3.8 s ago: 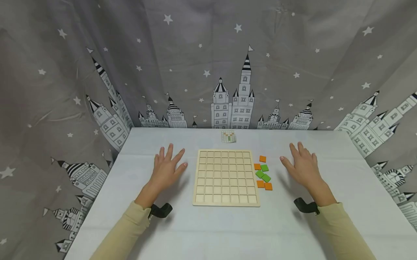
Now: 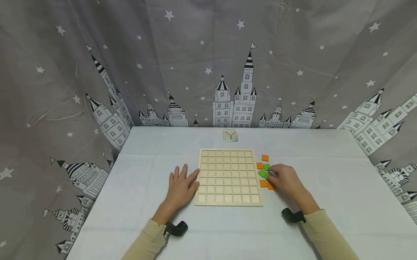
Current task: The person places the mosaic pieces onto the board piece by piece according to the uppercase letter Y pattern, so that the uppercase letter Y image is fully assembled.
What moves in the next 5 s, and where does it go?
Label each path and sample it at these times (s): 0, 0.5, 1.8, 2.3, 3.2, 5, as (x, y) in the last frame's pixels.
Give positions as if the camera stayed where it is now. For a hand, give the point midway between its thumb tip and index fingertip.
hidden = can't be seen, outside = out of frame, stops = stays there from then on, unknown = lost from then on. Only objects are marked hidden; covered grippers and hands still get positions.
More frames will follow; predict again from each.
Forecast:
green square mosaic tile: (269, 177) (270, 176) (271, 176) (269, 173) (245, 175) (229, 189)
right hand: (259, 174) (258, 175) (259, 177) (257, 175) (234, 175) (217, 190)

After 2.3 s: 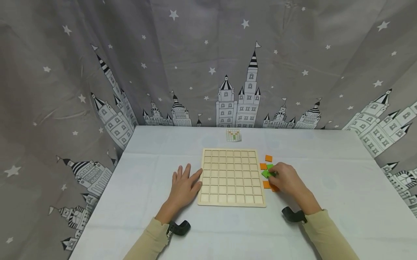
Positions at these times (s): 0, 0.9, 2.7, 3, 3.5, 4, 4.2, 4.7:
green square mosaic tile: (273, 173) (249, 175) (232, 189) stops
right hand: (261, 175) (237, 176) (220, 190) stops

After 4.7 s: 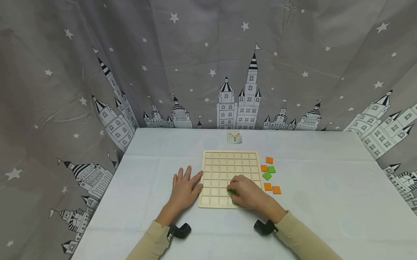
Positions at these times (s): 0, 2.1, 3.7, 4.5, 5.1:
green square mosaic tile: (267, 176) (267, 176) (267, 175) (260, 174) (248, 176)
right hand: (222, 193) (260, 177) (258, 176) (252, 174) (239, 176)

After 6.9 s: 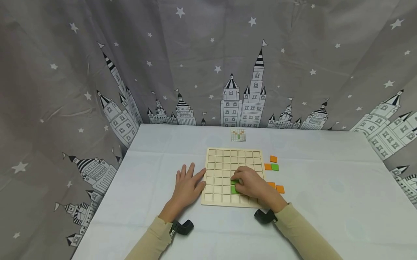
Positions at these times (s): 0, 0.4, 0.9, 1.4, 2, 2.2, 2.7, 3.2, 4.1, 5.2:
right hand: (226, 182) (226, 181) (226, 181) (225, 181) (225, 181) (228, 178) (251, 166) (264, 166) stops

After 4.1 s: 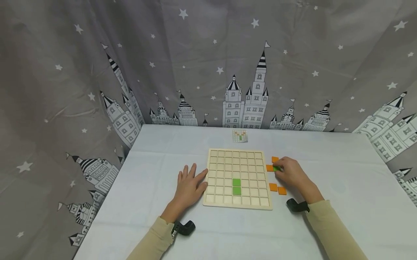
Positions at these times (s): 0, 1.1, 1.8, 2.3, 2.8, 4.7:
green square mosaic tile: (277, 168) (277, 169) (259, 169) (245, 171) (238, 174) (237, 175)
right hand: (266, 169) (266, 169) (248, 168) (234, 171) (228, 173) (226, 174)

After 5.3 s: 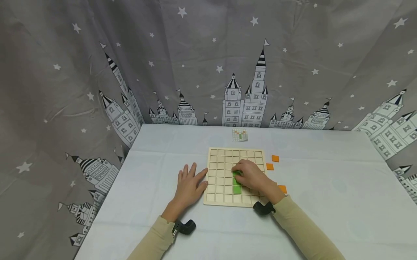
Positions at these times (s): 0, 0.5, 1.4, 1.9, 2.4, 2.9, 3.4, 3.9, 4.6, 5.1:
orange square mosaic tile: (282, 188) (282, 188) (282, 188) (282, 188) (282, 189) (282, 189) (282, 189) (282, 189) (278, 183) (264, 176)
right hand: (225, 173) (226, 173) (254, 173) (268, 181) (272, 188) (270, 189) (271, 189) (271, 189) (267, 183) (254, 176)

